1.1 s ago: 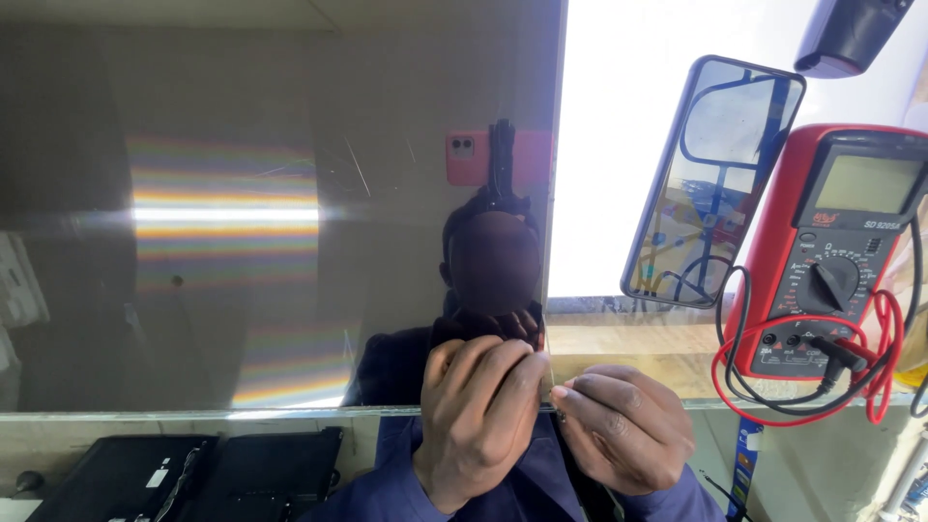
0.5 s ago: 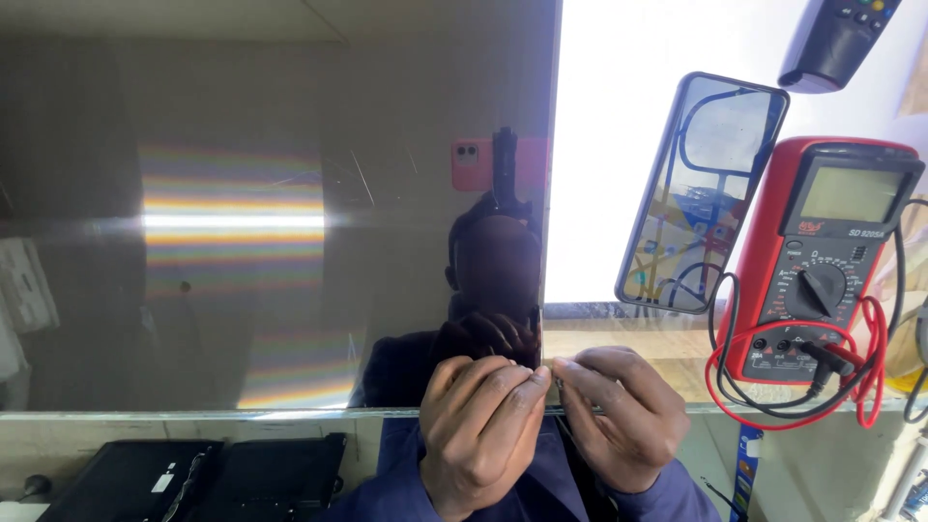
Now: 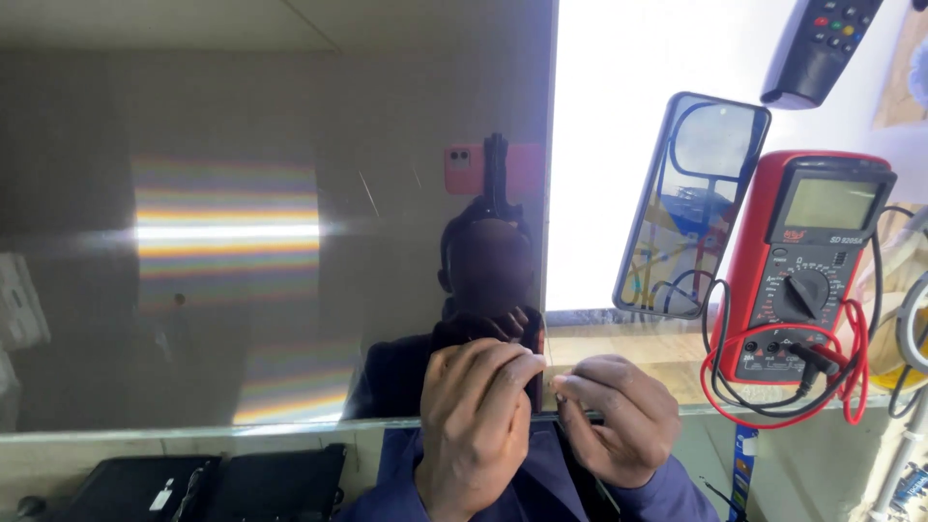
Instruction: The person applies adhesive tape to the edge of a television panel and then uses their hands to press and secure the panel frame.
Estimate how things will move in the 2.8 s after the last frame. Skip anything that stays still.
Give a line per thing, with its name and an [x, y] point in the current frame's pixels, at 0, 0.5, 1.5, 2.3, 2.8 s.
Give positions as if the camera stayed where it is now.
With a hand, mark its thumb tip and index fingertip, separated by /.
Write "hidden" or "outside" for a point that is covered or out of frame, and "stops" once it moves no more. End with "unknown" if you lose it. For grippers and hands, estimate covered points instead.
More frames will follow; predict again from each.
small piece of adhesive tape: [558, 394] [573, 363] [576, 375] [560, 356] [580, 326]
left hand: [511, 365]/[540, 360] [547, 333]/[553, 347] [540, 308]/[551, 313] [533, 306]/[550, 308] [541, 286]/[552, 300]
right hand: [561, 385]/[558, 380] [578, 352]/[577, 347] [579, 360]/[579, 361] [562, 345]/[562, 343] [580, 311]/[586, 315]

